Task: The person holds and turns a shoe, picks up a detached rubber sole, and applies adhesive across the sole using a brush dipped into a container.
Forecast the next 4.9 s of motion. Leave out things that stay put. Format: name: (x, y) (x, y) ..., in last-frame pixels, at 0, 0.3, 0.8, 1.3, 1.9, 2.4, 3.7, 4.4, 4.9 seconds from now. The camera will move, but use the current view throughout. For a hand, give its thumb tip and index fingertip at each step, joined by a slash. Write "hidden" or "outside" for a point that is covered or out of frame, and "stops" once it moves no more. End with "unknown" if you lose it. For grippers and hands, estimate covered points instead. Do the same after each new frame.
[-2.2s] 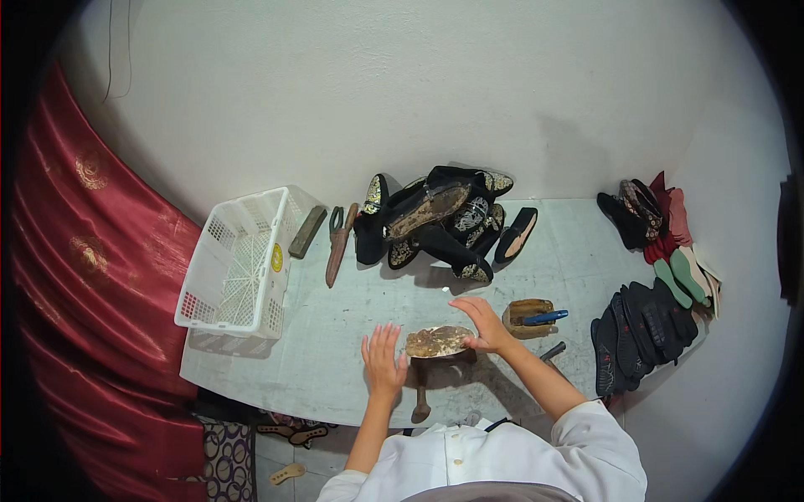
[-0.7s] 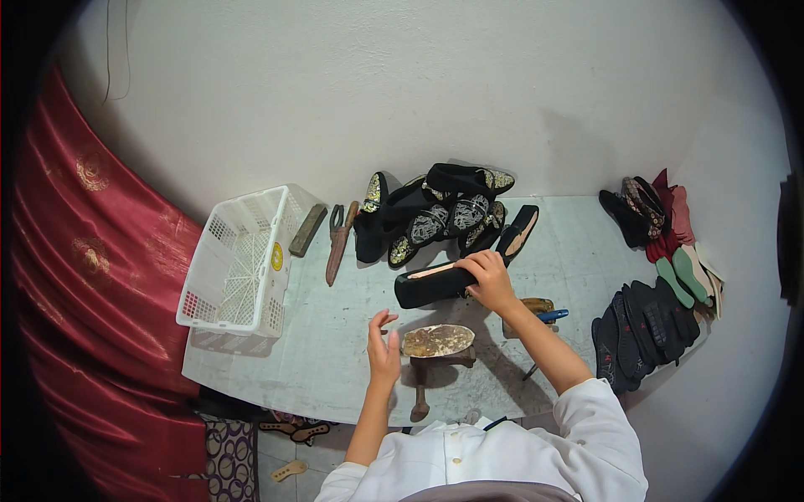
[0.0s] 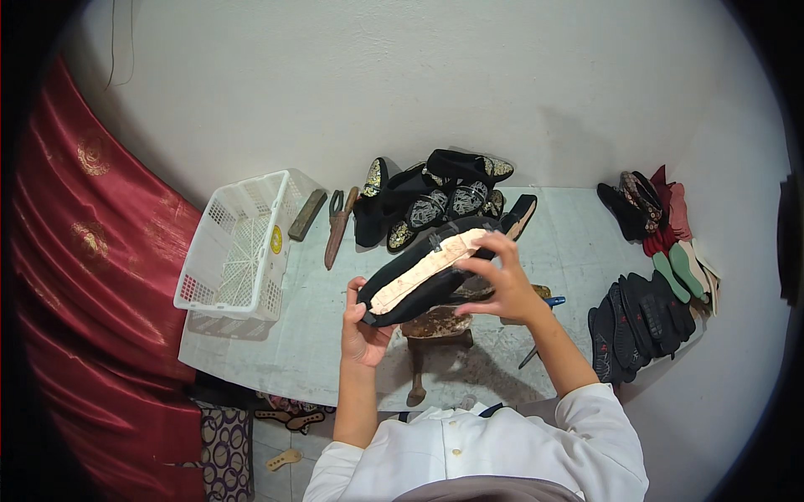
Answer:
black loafer with peach insert: (427, 272) (432, 298) (455, 290) (448, 311) (453, 314) (445, 305) (442, 316) (451, 315) (456, 319)
left hand: (365, 305)/(363, 283) (352, 337)/(356, 305) (372, 303)/(383, 285) (396, 309)/(397, 304) (401, 314)/(411, 313) (398, 307)/(411, 304) (392, 303)/(407, 309) (417, 312)/(423, 317) (417, 316)/(424, 319)
right hand: (462, 307)/(464, 264) (520, 278)/(494, 239) (530, 271)/(479, 267) (496, 294)/(477, 307) (498, 308)/(480, 309) (474, 290)/(463, 292) (508, 287)/(476, 290) (513, 289)/(490, 302) (527, 298)/(475, 304)

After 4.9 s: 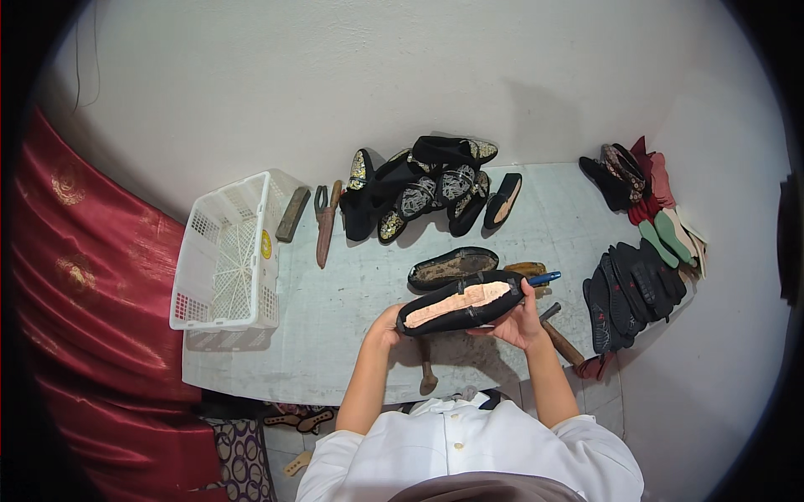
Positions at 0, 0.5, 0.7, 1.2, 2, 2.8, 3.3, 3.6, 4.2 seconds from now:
black loafer with peach insert: (460, 304) (454, 305) (451, 304) (458, 299) (455, 302) (451, 307) (466, 291) (431, 317) (419, 323)
left hand: (418, 304)/(425, 306) (409, 301)/(416, 304) (391, 292)/(404, 298) (388, 292)/(408, 299) (408, 305)/(407, 296) (431, 278)/(433, 241) (411, 339)/(428, 312) (371, 335)/(386, 317) (341, 326)/(388, 309)
right hand: (528, 277)/(477, 287) (508, 281)/(475, 292) (513, 279)/(471, 294) (529, 264)/(482, 280) (496, 275)/(479, 283) (448, 293)/(431, 276) (496, 291)/(483, 258) (505, 277)/(489, 279) (478, 284)/(468, 291)

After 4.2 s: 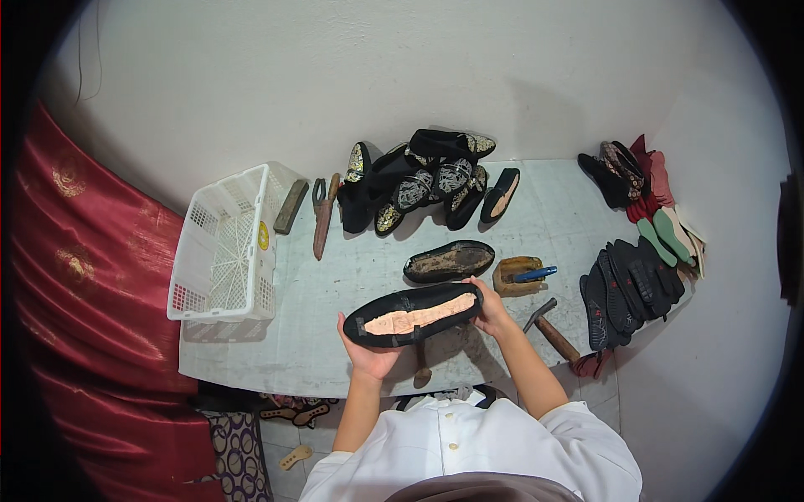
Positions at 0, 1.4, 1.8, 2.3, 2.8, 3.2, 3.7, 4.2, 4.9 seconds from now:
left hand: (336, 316)/(383, 300) (342, 307)/(363, 298) (373, 314)/(367, 304) (369, 315)/(355, 301) (422, 326)/(422, 294) (428, 323)/(412, 290) (493, 328)/(493, 295) (578, 338)/(586, 325) (554, 319)/(556, 312)
right hand: (473, 278)/(464, 284) (455, 284)/(458, 284) (439, 305)/(437, 283) (448, 311)/(444, 288) (442, 316)/(440, 295) (493, 313)/(498, 291) (544, 332)/(553, 313) (587, 335)/(602, 327) (600, 312)/(612, 303)

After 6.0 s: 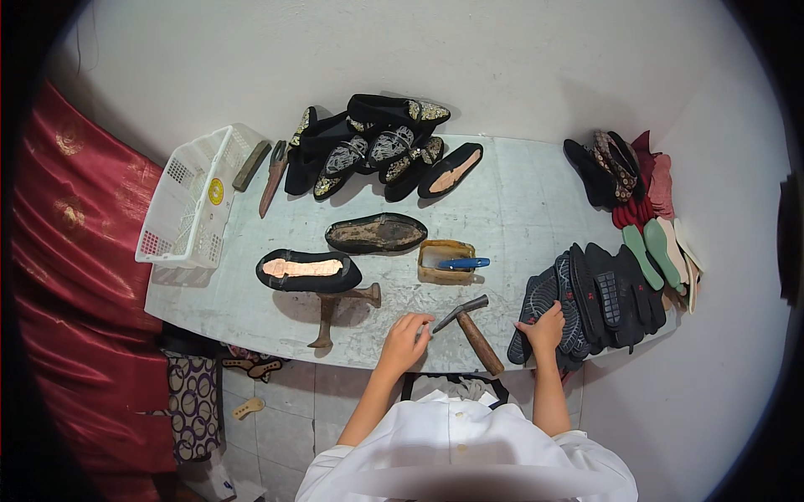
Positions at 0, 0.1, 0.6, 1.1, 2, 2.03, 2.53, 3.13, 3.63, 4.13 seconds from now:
black rubber sole: (531, 315) (532, 316) (533, 313) (503, 326) (345, 293) (336, 288) (268, 266) (286, 263) (293, 256) (292, 260)
left hand: (426, 329)/(430, 321) (429, 331)/(432, 323) (448, 331)/(451, 325) (479, 308)/(468, 289) (293, 306)/(327, 266) (288, 302)/(325, 261) (240, 265)/(286, 240) (263, 254)/(313, 244) stops
right hand: (520, 326)/(556, 306) (522, 327)/(559, 305) (534, 324)/(545, 303) (525, 340)/(516, 315) (428, 323)/(416, 312) (416, 326)/(403, 315) (414, 287)/(418, 265) (489, 257)/(499, 259) (457, 253)/(462, 249) (469, 266)/(469, 256)

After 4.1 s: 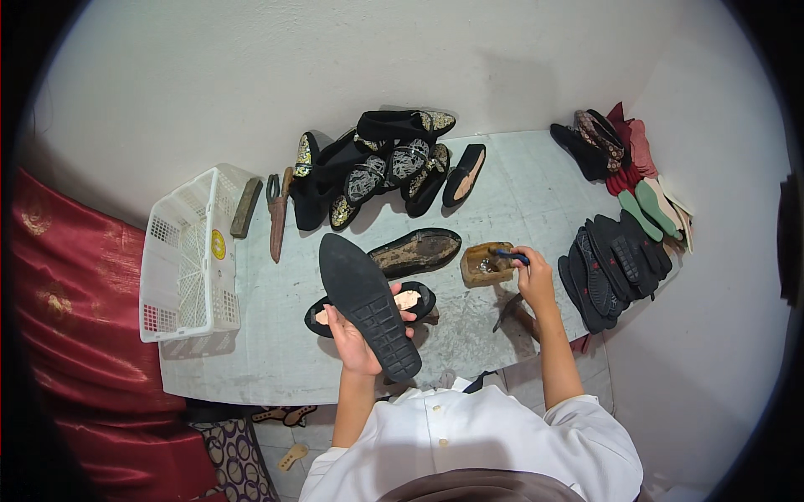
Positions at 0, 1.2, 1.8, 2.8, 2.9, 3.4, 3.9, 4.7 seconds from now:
black rubber sole: (368, 305) (399, 292) (389, 296) (383, 298) (385, 298) stops
blue-handled glue brush: (507, 255) (458, 268) (408, 276) (413, 303) (433, 278) (426, 269) (412, 317) (419, 309)
left hand: (326, 306)/(378, 280) (349, 293)/(422, 273) (338, 301)/(416, 282) (333, 297)/(409, 281) (335, 297)/(414, 284) (340, 297)/(419, 283) (341, 297)/(412, 281) (344, 297)/(412, 284)
right hand: (518, 262)/(516, 253) (482, 332)/(487, 288) (437, 342)/(434, 322) (449, 354)/(441, 347) (453, 342)/(452, 329) (446, 295)/(457, 270) (441, 358)/(430, 348) (449, 356)/(438, 345)

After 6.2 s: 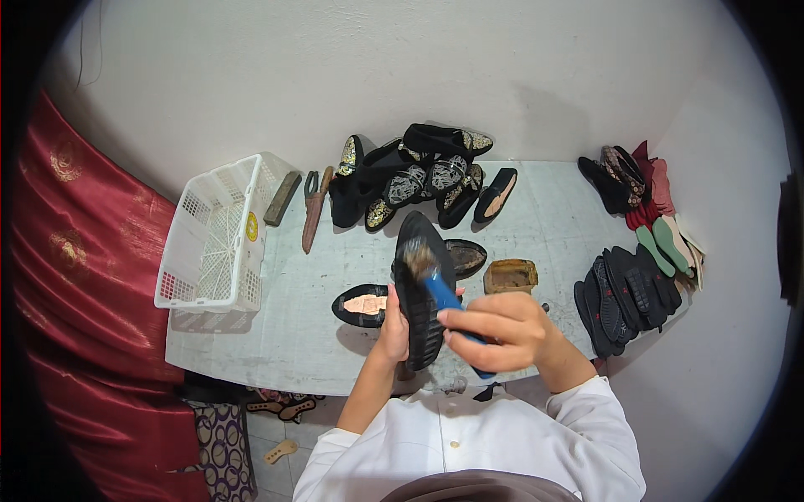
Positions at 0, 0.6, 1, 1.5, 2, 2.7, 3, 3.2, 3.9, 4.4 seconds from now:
blue-handled glue brush: (445, 301) (432, 323) (433, 314) (452, 262) (442, 278) (468, 253) (450, 284) (445, 317) (466, 288) (473, 282)
left hand: (385, 281)/(446, 274) (378, 280)/(438, 274) (375, 283)/(436, 277) (367, 288)/(440, 291) (368, 289)/(441, 291) (367, 290)/(446, 295) (363, 290)/(443, 292) (363, 287)/(440, 287) (367, 293)/(446, 297) (374, 291)/(448, 295)
right hand: (459, 342)/(455, 341) (454, 355)/(448, 359) (456, 346)/(454, 353) (457, 318)/(462, 308) (459, 325)/(457, 317) (471, 305)/(473, 288) (462, 335)/(464, 329) (467, 352)/(465, 349) (466, 340)/(472, 315) (477, 322)/(480, 300)

